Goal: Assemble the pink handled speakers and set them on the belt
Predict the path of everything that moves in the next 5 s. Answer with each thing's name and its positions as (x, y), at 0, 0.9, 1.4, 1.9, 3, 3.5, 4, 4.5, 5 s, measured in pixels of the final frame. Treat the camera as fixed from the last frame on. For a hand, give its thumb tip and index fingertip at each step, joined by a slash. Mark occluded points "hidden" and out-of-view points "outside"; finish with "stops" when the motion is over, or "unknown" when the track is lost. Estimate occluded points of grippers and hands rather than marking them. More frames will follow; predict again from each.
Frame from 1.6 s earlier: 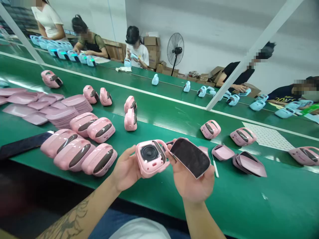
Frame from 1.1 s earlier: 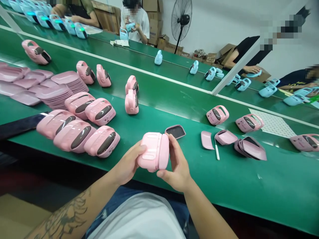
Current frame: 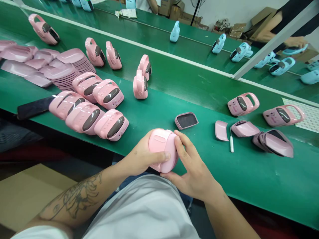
pink handled speaker: (161, 150) (161, 153) (161, 148) (161, 150) (172, 141) (176, 146) (177, 152) (183, 158) (176, 148)
pink speaker front cover: (170, 153) (169, 159) (169, 154) (169, 156) (168, 153) (170, 159) (170, 166) (175, 171) (166, 159)
left hand: (173, 155)/(169, 133) (174, 157)/(167, 136) (175, 149)/(169, 135) (174, 153)/(168, 135) (173, 150)/(167, 125) (174, 157)/(170, 126) (169, 161)/(171, 130) (178, 174)/(179, 136) (166, 136)/(173, 135)
right hand: (165, 170)/(177, 137) (166, 174)/(173, 143) (162, 173)/(175, 136) (162, 177)/(174, 139) (188, 148)/(181, 132) (189, 154)/(181, 138) (184, 165)/(186, 143) (191, 174)/(192, 149) (177, 163)/(184, 142)

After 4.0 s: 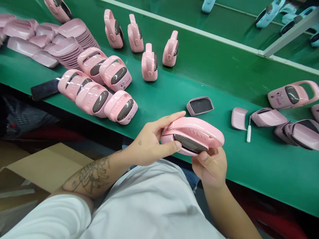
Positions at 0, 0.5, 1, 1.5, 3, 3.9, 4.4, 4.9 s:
pink handled speaker: (191, 136) (198, 142) (190, 132) (190, 118) (182, 127) (182, 143) (184, 142) (186, 142)
pink speaker front cover: (183, 150) (188, 155) (179, 142) (187, 134) (178, 140) hidden hidden hidden
left hand: (183, 145)/(186, 112) (194, 158)/(196, 118) (182, 117)/(186, 118) (159, 97)/(179, 108) (153, 102)/(170, 108) (182, 158)/(187, 137) (181, 153)/(185, 136) (185, 155)/(190, 136)
right hand: (200, 150)/(201, 127) (206, 159)/(206, 134) (190, 147)/(198, 127) (251, 123)/(204, 105) (180, 145)/(196, 120) (181, 156)/(182, 133) (186, 154)/(185, 126) (185, 155)/(184, 131)

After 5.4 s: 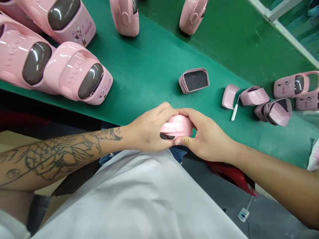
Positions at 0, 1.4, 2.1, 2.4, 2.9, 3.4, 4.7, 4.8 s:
pink handled speaker: (177, 127) (179, 127) (199, 128) (204, 132) (202, 133) (211, 131) stops
left hand: (177, 140)/(180, 121) (177, 142)/(177, 119) (185, 140)/(190, 111) (191, 144)/(203, 113) (191, 151)/(196, 112) (200, 154)/(211, 117) (206, 100)/(205, 117) (207, 101)/(206, 118)
right hand: (174, 139)/(173, 114) (174, 141)/(173, 113) (202, 139)/(206, 120) (193, 141)/(207, 115) (191, 143)/(199, 118) (201, 144)/(201, 120) (187, 133)/(198, 121) (189, 131)/(199, 119)

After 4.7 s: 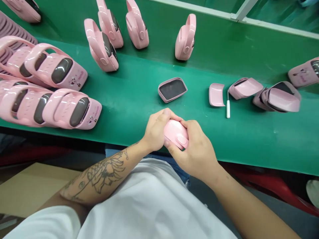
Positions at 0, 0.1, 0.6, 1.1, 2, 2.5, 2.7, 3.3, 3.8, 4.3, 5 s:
pink handled speaker: (176, 133) (176, 132) (186, 132) (257, 109) hidden hidden hidden (255, 112) stops
pink speaker front cover: hidden hidden (175, 140) (240, 113) hidden hidden hidden hidden (240, 114) stops
pink handled speaker: (102, 48) (102, 48) (102, 48) (102, 48) (96, 54) (73, 51) (72, 52) (66, 33) stops
pink handled speaker: (111, 25) (111, 25) (111, 25) (111, 25) (111, 25) (121, 34) (118, 34) (84, 54) (89, 46) stops
pink handled speaker: (137, 26) (137, 26) (137, 26) (137, 26) (138, 9) (137, 40) (138, 38) (112, 65) (118, 64) (120, 57) (120, 57)
left hand: (172, 106)/(182, 121) (172, 106)/(182, 121) (165, 104)/(174, 109) (187, 49)/(180, 23) (98, 19)/(91, 11) (67, 25)/(62, 17) (68, 25)/(63, 15) (82, 33)/(82, 25) (120, 45)/(130, 37) (156, 98)/(161, 87) (159, 97)/(166, 81)
right hand: (167, 140)/(177, 126) (169, 137)/(177, 124) (207, 132)/(203, 136) (271, 104)/(262, 112) (129, 2)/outside (115, 12)/(128, 25) (117, 16)/(124, 24) (72, 25)/(83, 23) (134, 40)/(140, 36) (174, 79)/(177, 76) (177, 77)/(180, 73)

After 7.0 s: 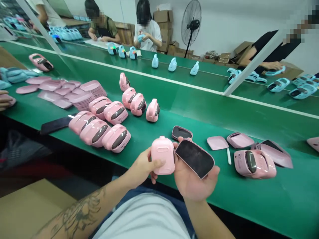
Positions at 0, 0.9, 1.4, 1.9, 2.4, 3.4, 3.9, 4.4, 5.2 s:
pink handled speaker: (163, 156) (155, 173) (155, 177) (154, 180) (160, 172) (157, 174) (155, 180) (154, 171) (170, 159)
pink speaker front cover: (194, 158) (155, 178) (152, 186) (153, 189) (157, 179) (157, 183) (155, 191) (156, 181) (162, 169)
left hand: (167, 159)/(166, 152) (154, 180)/(160, 161) (157, 191)/(160, 163) (156, 194)/(157, 163) (163, 179)/(165, 162) (164, 183)/(167, 162) (164, 195)/(159, 162) (163, 176)/(162, 157) (156, 170)/(162, 145)
right hand: (219, 164)/(191, 142) (151, 203)/(161, 161) (152, 203)/(159, 168) (153, 204)/(158, 172) (154, 206)/(163, 160) (155, 206)/(163, 166) (154, 213)/(158, 179) (152, 200)/(159, 165) (179, 168)/(171, 150)

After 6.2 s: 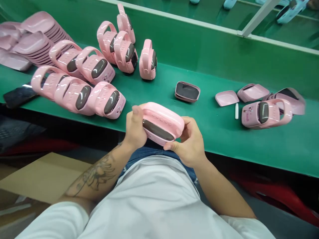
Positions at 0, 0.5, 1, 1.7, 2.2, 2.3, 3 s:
pink handled speaker: (160, 123) hidden (185, 46) (218, 45) (227, 40) stops
pink speaker front cover: (156, 138) hidden (177, 87) (208, 54) (219, 47) stops
pink speaker front cover: (187, 92) (187, 92) (187, 92) (187, 92) (185, 85) stops
left hand: (134, 105)/(160, 110) (147, 82)/(173, 77) (136, 60)/(170, 74) (165, 92)/(166, 77) (177, 94)/(180, 80) (177, 95)/(181, 81) (178, 97)/(180, 79)
right hand: (162, 148)/(174, 120) (242, 113)/(196, 82) (185, 102)/(192, 72) (215, 46)/(225, 44) (182, 97)/(185, 80) (181, 98)/(184, 83) (183, 95)/(187, 81)

